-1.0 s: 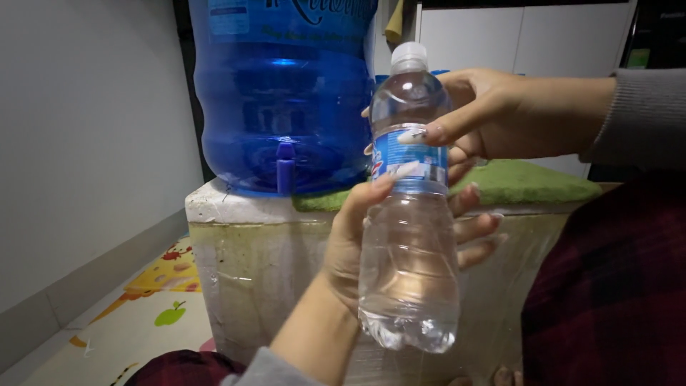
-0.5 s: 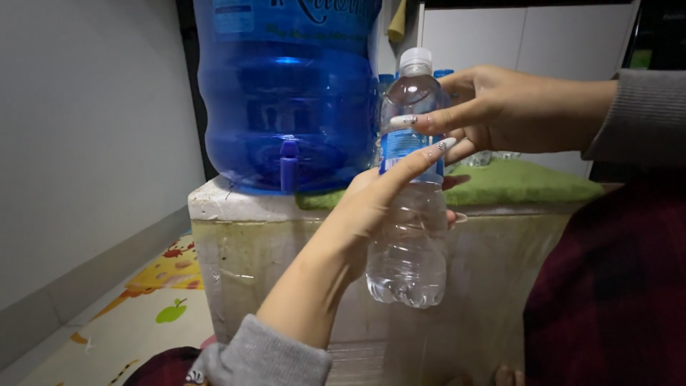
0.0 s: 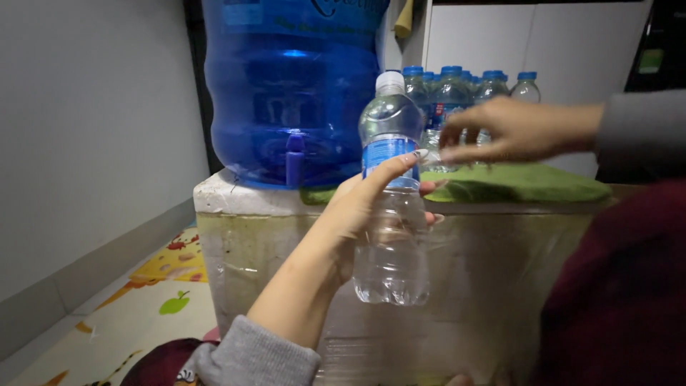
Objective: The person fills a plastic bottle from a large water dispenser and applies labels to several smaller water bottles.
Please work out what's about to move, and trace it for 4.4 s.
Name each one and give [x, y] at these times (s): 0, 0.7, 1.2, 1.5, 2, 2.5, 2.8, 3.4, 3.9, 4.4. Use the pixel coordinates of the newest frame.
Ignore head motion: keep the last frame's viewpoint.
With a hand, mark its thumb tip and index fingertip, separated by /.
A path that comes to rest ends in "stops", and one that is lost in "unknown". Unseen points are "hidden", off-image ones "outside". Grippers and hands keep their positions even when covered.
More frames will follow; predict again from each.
clear plastic bottle with white cap and blue label: [391, 191] [387, 178] [393, 187] [393, 190] [416, 191] [424, 180] [426, 174] [423, 178] [385, 174] [389, 202]
left hand: [417, 158]/[422, 168] [412, 149]/[414, 157] [416, 157]/[421, 168] [416, 160]/[423, 174] [440, 159]/[448, 168] [455, 150]/[463, 152] [460, 142]/[471, 140] [465, 150]/[468, 158] [432, 167]/[413, 169] [440, 185]/[417, 185]
right hand: [444, 162]/[442, 157] [460, 191]/[439, 183] [457, 176]/[443, 172] [453, 189]/[446, 183] [417, 146]/[404, 114] [429, 118]/[414, 131] [470, 35]/[393, 94] [453, 158]/[436, 149] [431, 192]/[421, 188] [434, 189]/[447, 194]

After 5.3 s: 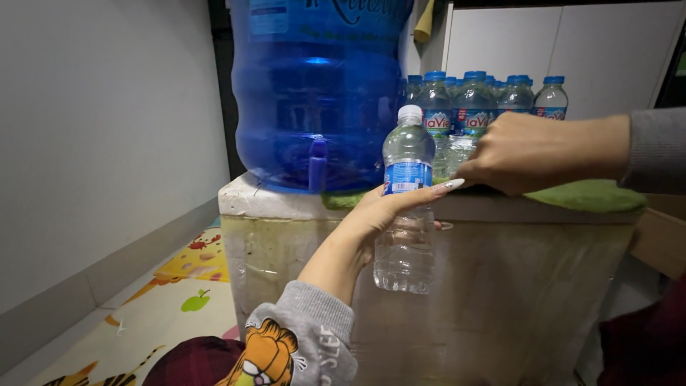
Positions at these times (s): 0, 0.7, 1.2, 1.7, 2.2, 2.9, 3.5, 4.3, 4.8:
clear plastic bottle with white cap and blue label: [406, 202] [406, 199] [434, 184] [440, 181] [436, 183] [441, 192] [481, 185] [541, 89] [531, 101]
left hand: [448, 191]/[440, 186] [443, 179]/[439, 178] [478, 168]/[472, 154] [467, 156]/[468, 144] [463, 166]/[467, 160] [472, 183]/[473, 175] [523, 171]/[513, 154] [594, 102]/[501, 52] [550, 106]/[504, 47]
right hand: [481, 171]/[485, 177] [467, 121]/[460, 140] [440, 145]/[445, 111] [449, 144]/[445, 95] [454, 128]/[441, 96] [448, 145]/[455, 102] [493, 137]/[477, 112] outside [534, 17]/[545, 16]

